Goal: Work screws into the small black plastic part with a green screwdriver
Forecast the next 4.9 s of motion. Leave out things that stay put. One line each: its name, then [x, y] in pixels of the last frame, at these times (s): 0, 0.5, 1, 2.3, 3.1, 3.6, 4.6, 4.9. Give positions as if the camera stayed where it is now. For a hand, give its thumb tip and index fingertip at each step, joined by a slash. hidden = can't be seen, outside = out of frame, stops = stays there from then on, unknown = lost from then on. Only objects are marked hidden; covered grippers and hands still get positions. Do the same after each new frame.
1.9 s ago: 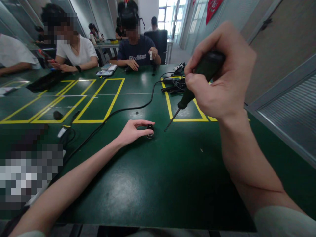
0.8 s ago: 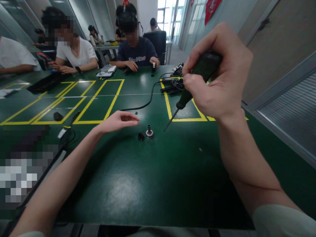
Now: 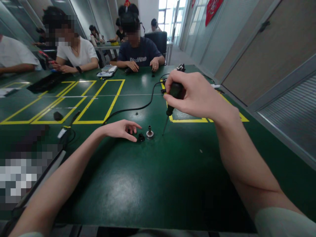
green screwdriver: [172, 104] [175, 103] [187, 121] stops
small black plastic part: [141, 138] [141, 138] [141, 138] [134, 125] [94, 114] [94, 117] [89, 101] [89, 103]
round metal fitting with black stem: [150, 133] [150, 133] [150, 133] [138, 123] [97, 113] stops
left hand: [137, 142]/[142, 131] [140, 148]/[145, 133] [141, 145]/[146, 133] [143, 128]/[137, 129] [104, 114]/[97, 118] [98, 121]/[95, 120] [92, 104]/[89, 99] [93, 105]/[90, 101]
right hand: [167, 99]/[167, 94] [160, 112]/[170, 110] [178, 119]/[174, 118] stops

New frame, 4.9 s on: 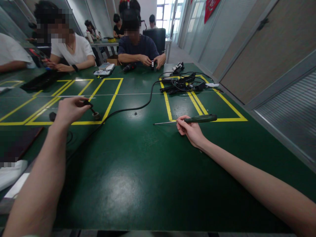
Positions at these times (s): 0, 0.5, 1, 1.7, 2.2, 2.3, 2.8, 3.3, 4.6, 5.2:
small black plastic part: [86, 103] [87, 107] [88, 109] [89, 110] [89, 110] [89, 110] [89, 110] [89, 111] hidden [112, 110]
round metal fitting with black stem: [96, 115] [96, 115] [96, 115] [96, 115] [97, 115] [96, 115] [96, 115] [96, 115] hidden [116, 112]
left hand: [90, 106]/[87, 101] [92, 109]/[90, 106] [96, 112]/[92, 107] [97, 112]/[92, 112] stops

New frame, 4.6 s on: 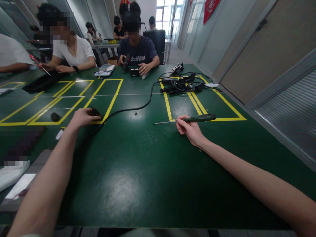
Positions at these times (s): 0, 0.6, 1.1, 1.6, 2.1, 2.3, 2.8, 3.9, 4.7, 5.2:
green screwdriver: hidden [186, 120] [196, 118] [208, 111] [202, 112] [200, 112] [202, 113] [199, 114] [177, 102] [186, 111]
small black plastic part: hidden [113, 111] [148, 133] [153, 139] stops
round metal fitting with black stem: hidden [117, 112] [151, 132] [157, 138] stops

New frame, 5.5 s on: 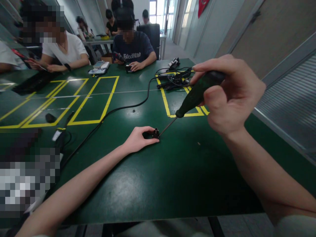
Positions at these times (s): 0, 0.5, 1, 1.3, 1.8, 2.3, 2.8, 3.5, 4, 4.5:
green screwdriver: [189, 103] [191, 101] [187, 99] [188, 101] [187, 99] [189, 100] [188, 100] [189, 100] [185, 98] [188, 98]
right hand: [205, 89]/[194, 67] [216, 81]/[194, 56] [198, 88]/[199, 52] [196, 89]/[202, 55] [196, 95]/[206, 45] [201, 85]/[195, 55] [192, 94]/[201, 53] [191, 97]/[204, 46] [195, 94]/[205, 44] [196, 95]/[200, 46]

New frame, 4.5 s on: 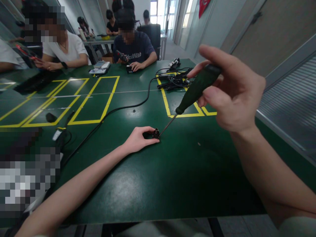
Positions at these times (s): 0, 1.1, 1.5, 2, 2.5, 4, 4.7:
green screwdriver: [189, 98] [191, 100] [188, 100] [218, 91] [220, 92] [195, 100] [197, 101]
right hand: [197, 95]/[202, 45] [198, 97]/[198, 54] [182, 106]/[197, 50] [219, 90]/[253, 35] [214, 93]/[253, 39] [190, 102]/[199, 63] [192, 105]/[202, 67]

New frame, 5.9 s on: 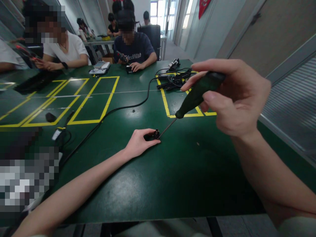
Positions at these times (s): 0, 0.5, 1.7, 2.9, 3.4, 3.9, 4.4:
green screwdriver: [190, 102] [190, 103] [188, 101] [182, 96] stops
small black plastic part: [154, 136] [153, 136] [153, 136] [149, 131] stops
round metal fitting with black stem: [157, 134] [157, 134] [157, 134] [151, 128] stops
left hand: [160, 142]/[159, 135] [161, 141]/[159, 135] [160, 142]/[159, 135] [156, 135]/[152, 131] stops
right hand: [196, 96]/[198, 58] [195, 96]/[204, 62] [197, 92]/[207, 53] [195, 91]/[201, 53] [200, 85]/[195, 55] [197, 85]/[195, 58] [201, 86]/[199, 64]

